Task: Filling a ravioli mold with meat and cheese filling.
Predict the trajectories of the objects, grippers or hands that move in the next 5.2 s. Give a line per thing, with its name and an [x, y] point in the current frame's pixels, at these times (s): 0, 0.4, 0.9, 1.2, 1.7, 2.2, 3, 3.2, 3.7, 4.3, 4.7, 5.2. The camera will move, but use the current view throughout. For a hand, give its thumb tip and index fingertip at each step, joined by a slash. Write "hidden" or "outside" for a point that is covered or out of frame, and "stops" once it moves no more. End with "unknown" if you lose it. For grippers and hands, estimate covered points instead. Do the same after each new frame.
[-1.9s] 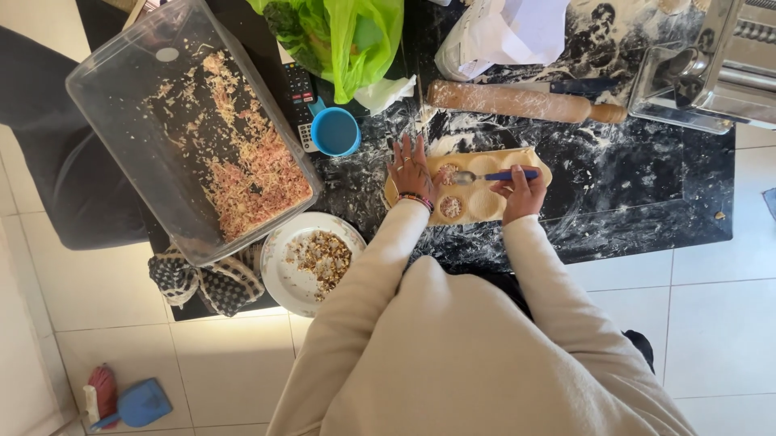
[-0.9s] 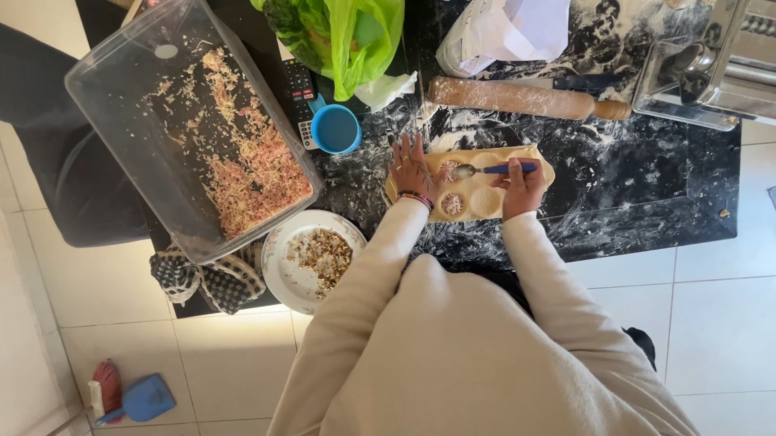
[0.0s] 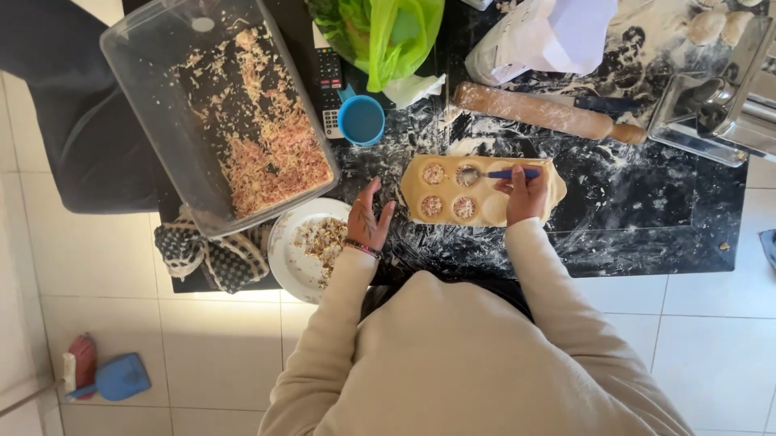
blue-handled metal spoon: [495, 174] [494, 178] [493, 175] [498, 174] [486, 149] [271, 186] [232, 191] [246, 201] [261, 211] [249, 207] [237, 210] [247, 208]
left hand: [393, 202]/[375, 178] [396, 204]/[382, 179] [396, 204]/[382, 180] [395, 204]/[382, 179] [300, 201]/[294, 192] [207, 222]/[198, 214] [164, 239]/[176, 227] [160, 242]/[174, 229] [162, 242]/[173, 230] [171, 234]/[162, 223] [197, 201]/[182, 188] [203, 203]/[183, 176]
right hand: [518, 168]/[515, 170] [515, 170]/[515, 173] [512, 167]/[513, 169] [525, 168]/[524, 170] [528, 140]/[517, 143] [280, 183]/[280, 176] [248, 183]/[239, 182] [256, 190]/[243, 194] [268, 207]/[258, 211] [259, 202]/[249, 205] [247, 210]/[235, 209] [255, 209]/[243, 207]

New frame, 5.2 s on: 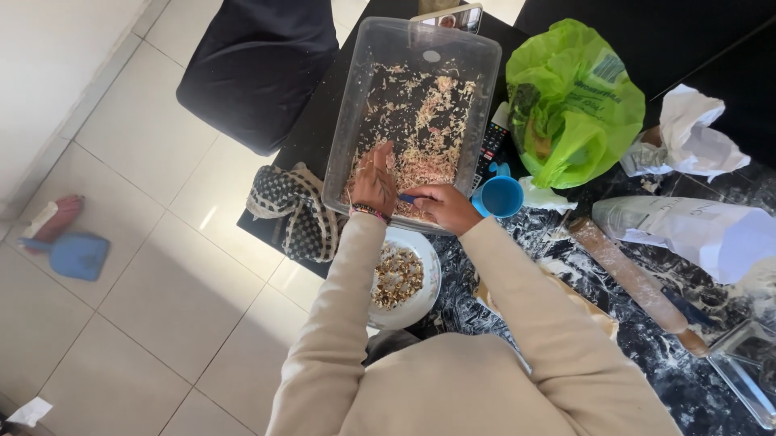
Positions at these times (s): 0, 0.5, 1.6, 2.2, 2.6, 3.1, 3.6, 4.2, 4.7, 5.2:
blue-handled metal spoon: [406, 197] [433, 182] [444, 185] [445, 184] [448, 185] [454, 187] [462, 190] [489, 213] [589, 310] [567, 328]
left hand: [385, 171]/[388, 142] [382, 152]/[363, 133] [426, 187]/[401, 149] [427, 185]/[400, 147] [427, 183]/[397, 147] [417, 191]/[402, 161] [402, 180]/[402, 178] [416, 183]/[411, 172] [520, 236]/[523, 226] [563, 306]/[574, 273]
right hand: [415, 203]/[401, 194] [445, 187]/[443, 184] [460, 196]/[452, 186] [462, 195]/[454, 185] [465, 198]/[455, 187] [470, 198]/[460, 188] [479, 199]/[469, 189] [508, 227]/[498, 214] [600, 332]/[595, 317] [576, 349]/[572, 336]

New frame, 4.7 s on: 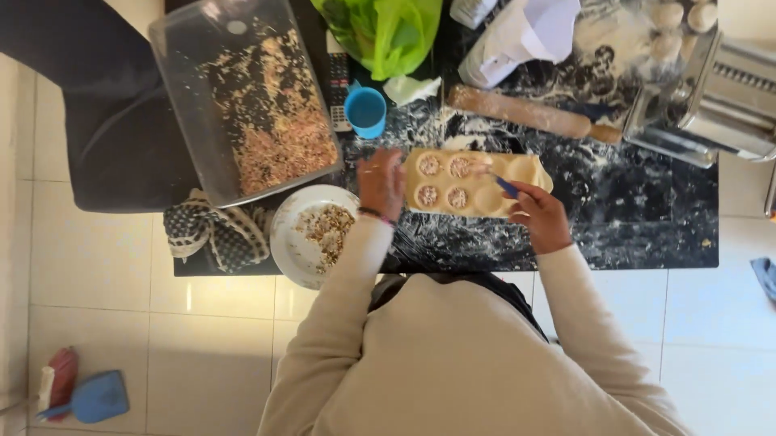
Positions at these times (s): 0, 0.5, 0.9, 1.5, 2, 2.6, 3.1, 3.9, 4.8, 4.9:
blue-handled metal spoon: [501, 183] [511, 206] [512, 213] [516, 212] [523, 210] [526, 204] [538, 208] [421, 143] [273, 179] [273, 179]
left hand: [400, 161]/[398, 152] [487, 193]/[478, 159] [503, 201]/[494, 164] [499, 195]/[497, 163] [500, 196]/[494, 163] [498, 193]/[491, 163] [497, 195]/[490, 163] [345, 218]/[330, 201] [311, 276]/[305, 270] [310, 275]/[305, 272]
right hand: [520, 195]/[511, 185] [524, 221]/[517, 212] [518, 227]/[513, 219] [517, 228]/[513, 219] [520, 224]/[526, 219] [524, 219]/[529, 216] [544, 224]/[546, 219] [445, 160]/[443, 149] [350, 214]/[352, 199] [351, 231]/[351, 217]

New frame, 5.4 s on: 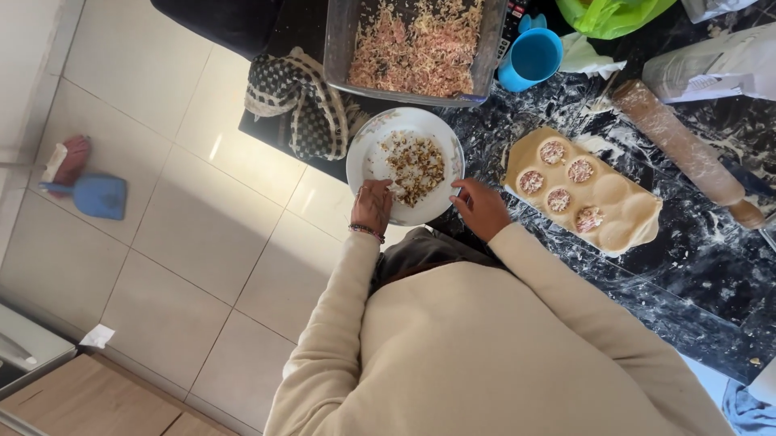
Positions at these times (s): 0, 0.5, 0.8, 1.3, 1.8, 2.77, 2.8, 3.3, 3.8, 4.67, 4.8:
left hand: [391, 193]/[390, 183] [388, 189]/[387, 185] [390, 189]/[386, 187] [410, 196]/[409, 192] [436, 206]/[433, 198] [595, 198]/[602, 185] [593, 195]/[602, 183] [598, 188]/[609, 178] [588, 203]/[612, 185] [574, 205]/[592, 187] [585, 197]/[608, 178]
right hand: [452, 199]/[455, 186] [450, 201]/[452, 187] [457, 201]/[460, 188] [441, 203]/[438, 180] [446, 202]/[442, 197] [632, 207]/[635, 204] [631, 204]/[634, 202] [626, 195]/[630, 188] [621, 206]/[624, 188] [601, 213]/[610, 188] [606, 215]/[613, 193]

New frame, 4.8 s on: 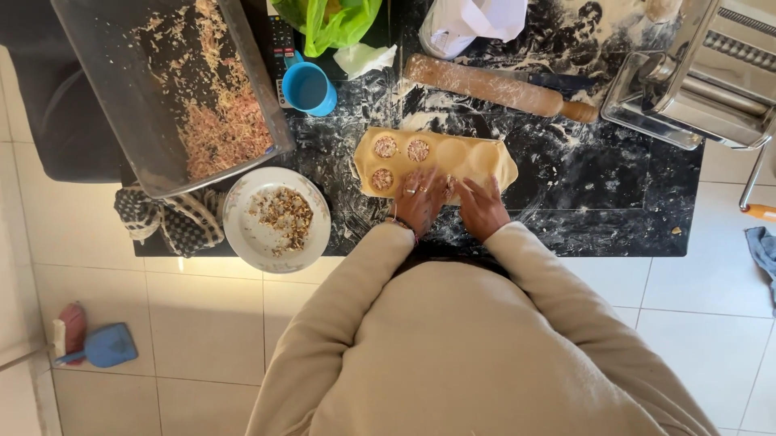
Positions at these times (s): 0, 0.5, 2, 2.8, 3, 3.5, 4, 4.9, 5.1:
left hand: [437, 199]/[442, 175] [446, 210]/[448, 176] [440, 211]/[442, 181] [438, 215]/[438, 183] [441, 218]/[439, 185] [445, 211]/[441, 182] [441, 214]/[438, 183] [436, 209]/[442, 182] [435, 214]/[444, 183]
right hand: [466, 203]/[457, 184] [445, 213]/[448, 186] [445, 212]/[444, 192] [445, 210]/[446, 180] [446, 209]/[446, 183] [445, 212]/[447, 184] [447, 211]/[450, 184] [443, 211]/[442, 191] [449, 209]/[447, 190]

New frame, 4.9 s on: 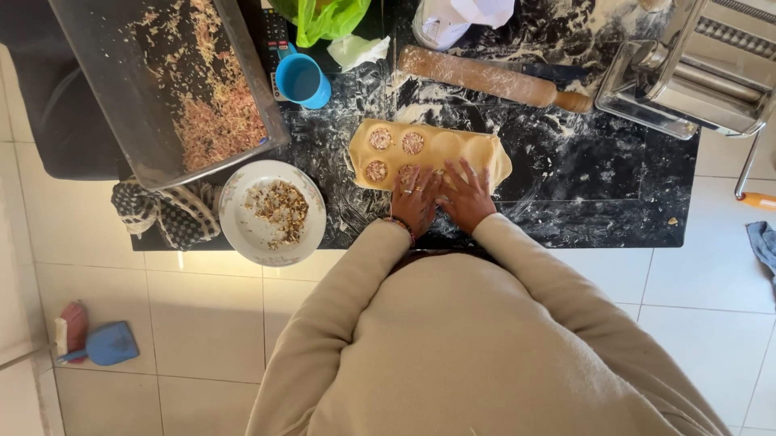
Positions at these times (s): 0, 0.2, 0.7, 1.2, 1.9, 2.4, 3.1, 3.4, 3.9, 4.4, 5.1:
blue-handled metal spoon: hidden hidden hidden hidden [267, 148] [267, 148] [273, 159] [275, 164] [279, 172] [267, 160] [261, 153]
left hand: [433, 203]/[438, 175] [431, 207]/[441, 176] [431, 204]/[437, 175] [436, 206]/[438, 186] [437, 205]/[435, 182] [438, 207]/[441, 184] [286, 207]/[271, 189] [206, 219]/[190, 206] [185, 222]/[168, 210] [205, 222]/[189, 214] [213, 223]/[202, 219]
right hand: [439, 204]/[438, 184] [445, 202]/[443, 183] [441, 204]/[440, 188] [439, 202]/[440, 178] [453, 202]/[444, 185] [462, 196]/[462, 192] [363, 186]/[364, 180] [234, 180]/[252, 175] [261, 195]/[249, 165] [249, 166]/[248, 162] [234, 139]/[240, 140]

